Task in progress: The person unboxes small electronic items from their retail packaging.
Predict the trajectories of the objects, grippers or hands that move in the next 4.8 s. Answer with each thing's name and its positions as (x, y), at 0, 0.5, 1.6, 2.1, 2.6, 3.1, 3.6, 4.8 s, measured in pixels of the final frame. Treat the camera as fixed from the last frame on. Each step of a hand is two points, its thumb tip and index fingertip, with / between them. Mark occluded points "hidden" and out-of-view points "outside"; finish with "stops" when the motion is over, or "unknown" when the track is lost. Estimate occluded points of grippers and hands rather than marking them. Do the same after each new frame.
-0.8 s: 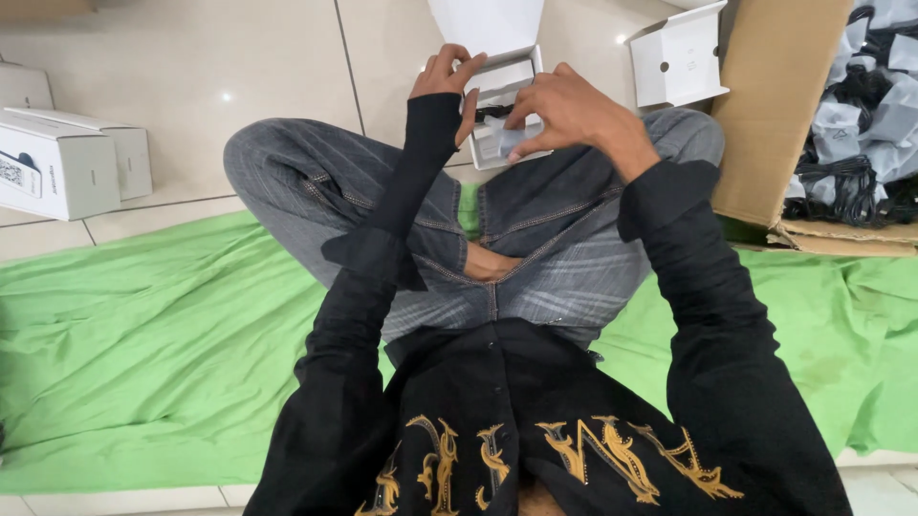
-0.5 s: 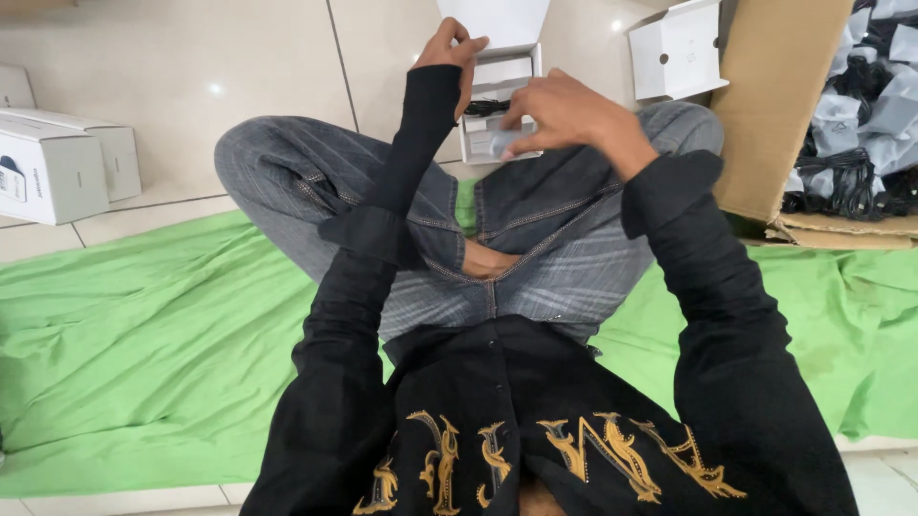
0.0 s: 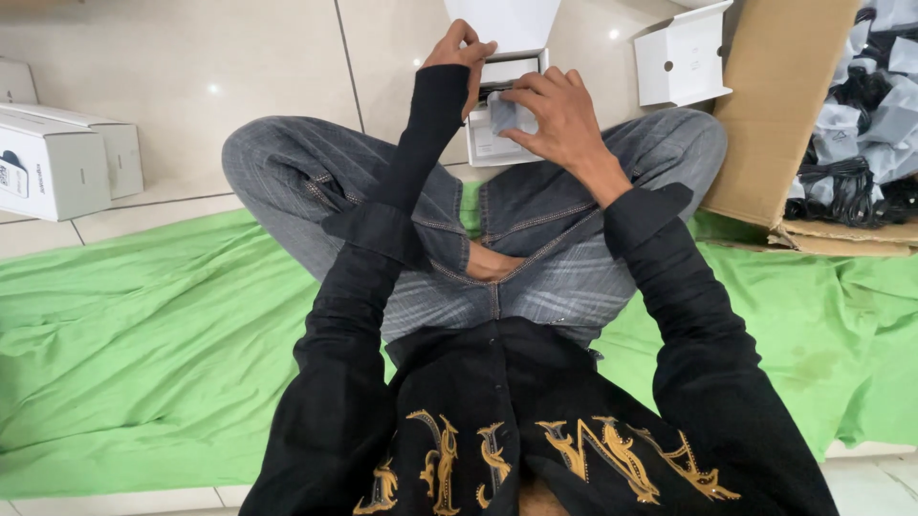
white retail box with hinged lid: (506, 103) (507, 102) (522, 93) (528, 85) (532, 91) (540, 90) (544, 105) (544, 105)
plastic-wrapped power adapter with black cable: (506, 112) (502, 97) (513, 85) (516, 76) (516, 75) (522, 72) hidden hidden
white folded cardboard insert: (680, 59) (680, 59) (680, 59) (680, 59) (680, 59) (670, 77) (557, 120) (524, 78)
left hand: (480, 55)/(492, 44) (476, 55)/(490, 44) (485, 81)/(498, 37) (502, 96)/(516, 13) (506, 86)/(518, 11) (507, 87)/(517, 12) (510, 148)/(515, 47) (488, 113)/(481, 37)
right hand: (504, 137)/(505, 96) (500, 123)/(505, 82) (517, 107)/(520, 81) (522, 92)/(527, 74) (532, 98)/(526, 85) (658, 106)/(710, 47) (580, 158)/(567, 87) (568, 113)/(558, 46)

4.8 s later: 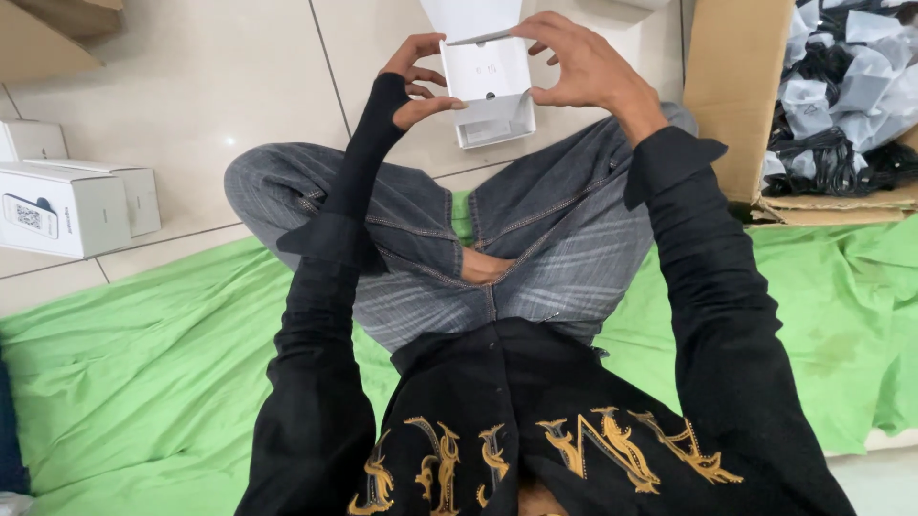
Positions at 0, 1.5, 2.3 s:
white folded cardboard insert: (486, 72) (486, 65) (497, 100)
left hand: (458, 109)/(442, 40) (469, 95)/(443, 31) (445, 75)/(451, 59)
right hand: (532, 98)/(512, 37) (523, 83)/(535, 8) (547, 56)/(535, 44)

